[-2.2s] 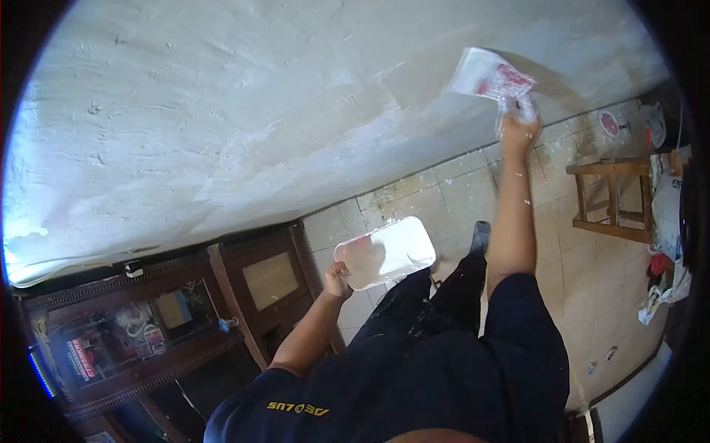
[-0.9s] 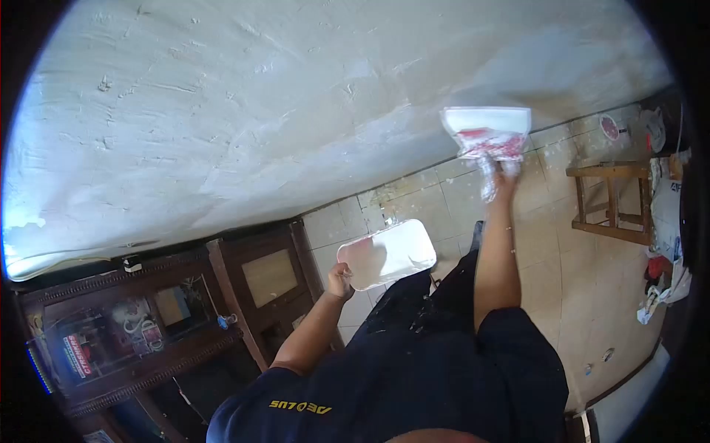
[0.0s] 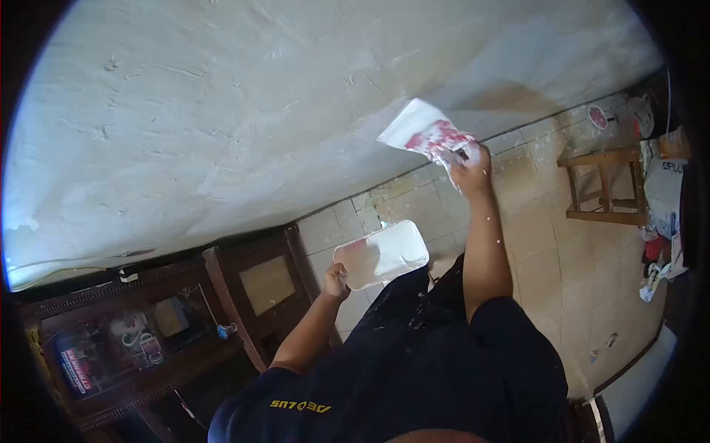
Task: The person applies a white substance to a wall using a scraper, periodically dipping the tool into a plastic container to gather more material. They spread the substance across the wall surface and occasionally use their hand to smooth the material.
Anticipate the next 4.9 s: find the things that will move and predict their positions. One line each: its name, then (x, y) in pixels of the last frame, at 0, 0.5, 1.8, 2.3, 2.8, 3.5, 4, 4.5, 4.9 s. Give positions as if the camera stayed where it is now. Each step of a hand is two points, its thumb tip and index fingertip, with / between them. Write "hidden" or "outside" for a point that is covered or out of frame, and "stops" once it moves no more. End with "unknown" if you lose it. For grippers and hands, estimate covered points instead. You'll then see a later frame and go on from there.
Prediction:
red plastic scraper: (427, 133) (530, 87) (345, 157) (517, 84) (477, 81) (527, 54) (604, 188) (530, 304) (551, 214)
rectangular plastic container: (382, 255) (379, 261) (388, 260) (383, 262) (380, 264) (447, 217) (488, 223) (479, 289) (492, 259)
left hand: (341, 270)/(353, 261) (344, 273)/(351, 267) (350, 275)/(360, 267) (348, 277)/(357, 266) (346, 278)/(351, 277) (413, 244)/(421, 234) (449, 250)/(454, 241) (458, 303)/(466, 290) (461, 288)/(467, 269)
right hand: (445, 150)/(447, 141) (541, 110)/(538, 101) (374, 157)/(372, 148) (523, 108)/(523, 104) (486, 102)/(485, 93) (546, 70)/(544, 62) (609, 203)/(602, 190) (557, 303)/(558, 276) (574, 205)/(561, 192)

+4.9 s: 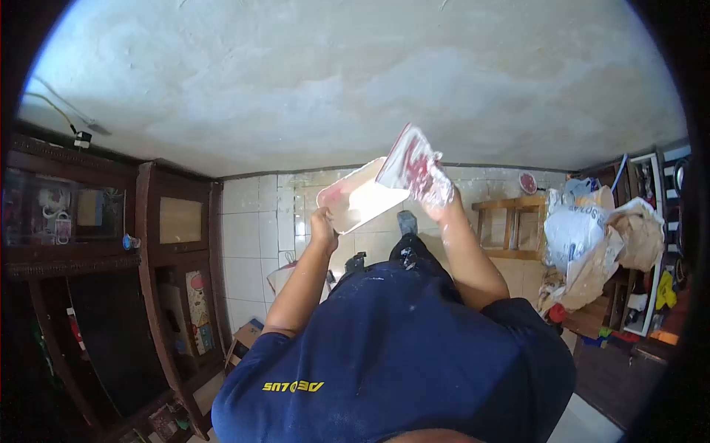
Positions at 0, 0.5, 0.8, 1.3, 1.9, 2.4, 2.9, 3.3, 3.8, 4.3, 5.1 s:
red plastic scraper: (413, 166) (422, 63) (477, 94) (484, 78) (369, 191) (370, 216) (438, 58) (487, 120) (418, 137) (333, 211) (315, 239)
rectangular plastic container: (362, 196) (380, 159) (377, 169) (378, 175) (338, 197) (334, 208) (345, 184) (380, 146) (393, 156) (344, 227) (327, 252)
left hand: (330, 209)/(340, 200) (355, 176)/(361, 167) (349, 189)/(355, 180) (351, 191)/(357, 183) (317, 212)/(329, 203) (308, 223)/(320, 211) (315, 202)/(325, 194) (350, 161)/(358, 155) (360, 166)/(369, 159) (310, 229)/(322, 223) (299, 252)/(313, 241)
right hand: (432, 162)/(425, 154) (439, 68)/(443, 66) (488, 100)/(492, 97) (494, 83)/(497, 83) (397, 189)/(396, 180) (393, 216)/(389, 209) (458, 67)/(460, 66) (499, 129)/(498, 127) (444, 137)/(435, 131) (357, 212)/(350, 203) (332, 251)/(335, 246)

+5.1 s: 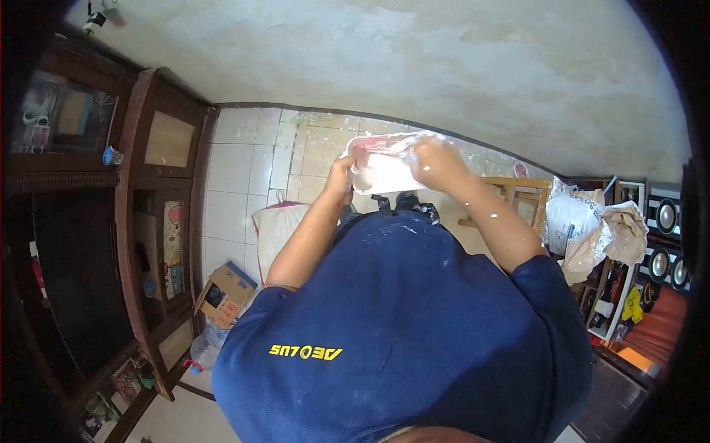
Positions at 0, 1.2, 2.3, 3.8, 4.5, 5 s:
red plastic scraper: (394, 144) (487, 98) (499, 49) (540, 88) (503, 77) (527, 83)
rectangular plastic container: (388, 167) (437, 90) (448, 66) (409, 111) (365, 142) (378, 129)
left hand: (357, 162)/(371, 155) (413, 79)/(421, 79) (424, 53)/(430, 55) (387, 100)/(391, 99) (340, 140)/(348, 135) (354, 125)/(361, 119)
right hand: (412, 159)/(412, 156) (503, 118)/(503, 108) (512, 65)/(513, 65) (537, 100)/(537, 99) (501, 93)/(504, 90) (521, 92)/(520, 91)

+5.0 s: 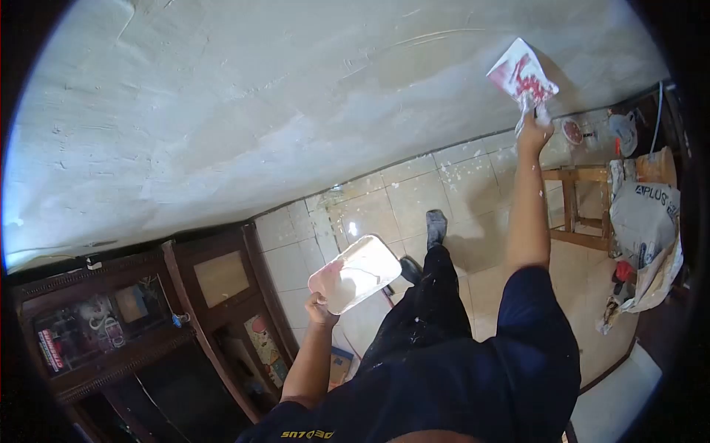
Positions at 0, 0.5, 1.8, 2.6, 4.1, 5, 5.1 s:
red plastic scraper: (524, 76) (507, 52) (512, 65) (561, 74) (381, 99) (525, 39) (568, 55)
rectangular plastic container: (354, 275) (354, 271) (358, 277) (358, 278) (371, 281) (387, 259) (386, 261)
left hand: (323, 296)/(333, 271) (320, 292)/(332, 273) (325, 295)/(336, 279) (326, 297)/(337, 279) (340, 308)/(348, 289) (352, 285)/(361, 265) (353, 286)/(363, 265)
right hand: (522, 100)/(520, 97) (500, 80)/(502, 78) (514, 90)/(516, 86) (554, 100)/(554, 97) (403, 108)/(411, 105) (539, 62)/(541, 59) (568, 76)/(568, 71)

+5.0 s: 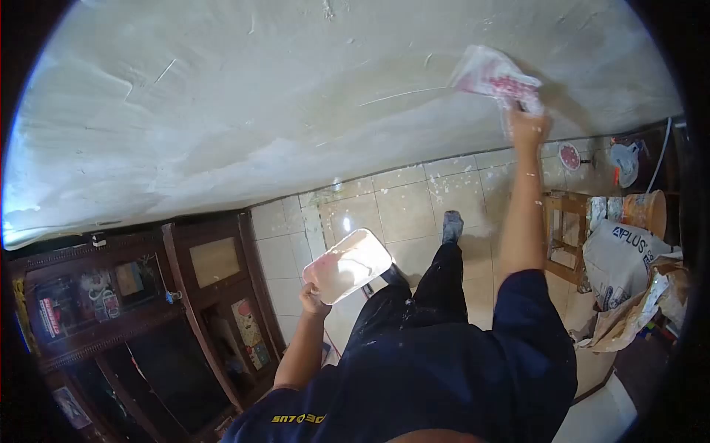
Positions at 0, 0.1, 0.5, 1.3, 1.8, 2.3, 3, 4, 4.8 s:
red plastic scraper: (496, 78) (547, 93) (381, 116) (462, 210) (393, 272) (377, 307) (332, 291) (317, 309) (305, 340)
rectangular plastic container: (347, 266) (347, 267) (361, 259) (387, 226) (367, 240) (320, 258) (264, 274) (278, 293) (297, 266)
left hand: (315, 284)/(325, 268) (315, 285)/(327, 268) (327, 277)/(338, 260) (351, 243)/(363, 229) (338, 259)/(346, 241) (295, 274)/(303, 251) (255, 288)/(255, 270) (265, 296)/(265, 285) (267, 270)/(288, 251)
right hand: (506, 103)/(510, 98) (542, 115)/(545, 109) (417, 125)/(422, 121) (474, 232)/(473, 222) (404, 286)/(403, 276) (395, 334)/(395, 325) (345, 309)/(347, 292) (311, 302)/(319, 295) (358, 375)/(323, 336)

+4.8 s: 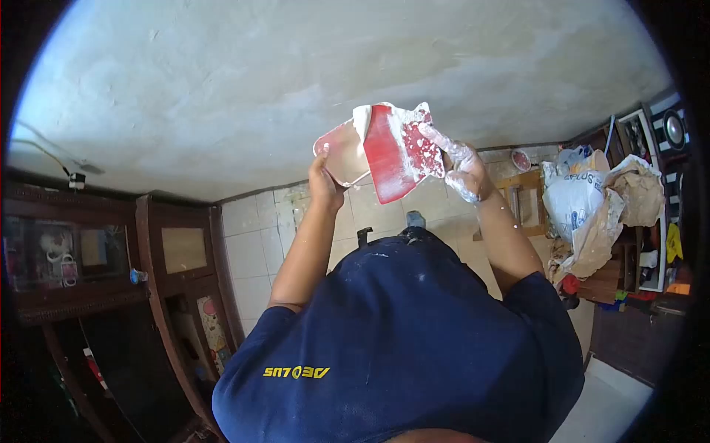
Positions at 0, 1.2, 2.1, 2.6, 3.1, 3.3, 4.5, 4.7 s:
red plastic scraper: (399, 150) (512, 82) (501, 79) (510, 85) (521, 81) (478, 64) (503, 327) (520, 333)
rectangular plastic container: (351, 150) (393, 137) (412, 146) (420, 143) (422, 159) (426, 168) (486, 315) (504, 317)
left hand: (325, 149)/(340, 142) (370, 140)/(369, 134) (391, 143)/(390, 136) (401, 140)/(398, 132) (404, 158)/(400, 150) (410, 172)/(404, 162) (463, 333)/(466, 315) (484, 335)/(487, 318)
right hand: (445, 175)/(422, 131) (520, 89)/(518, 89) (513, 88)/(513, 84) (518, 95)/(519, 93) (525, 93)/(528, 88) (494, 75)/(496, 71) (518, 326)/(515, 321) (536, 328)/(532, 324)

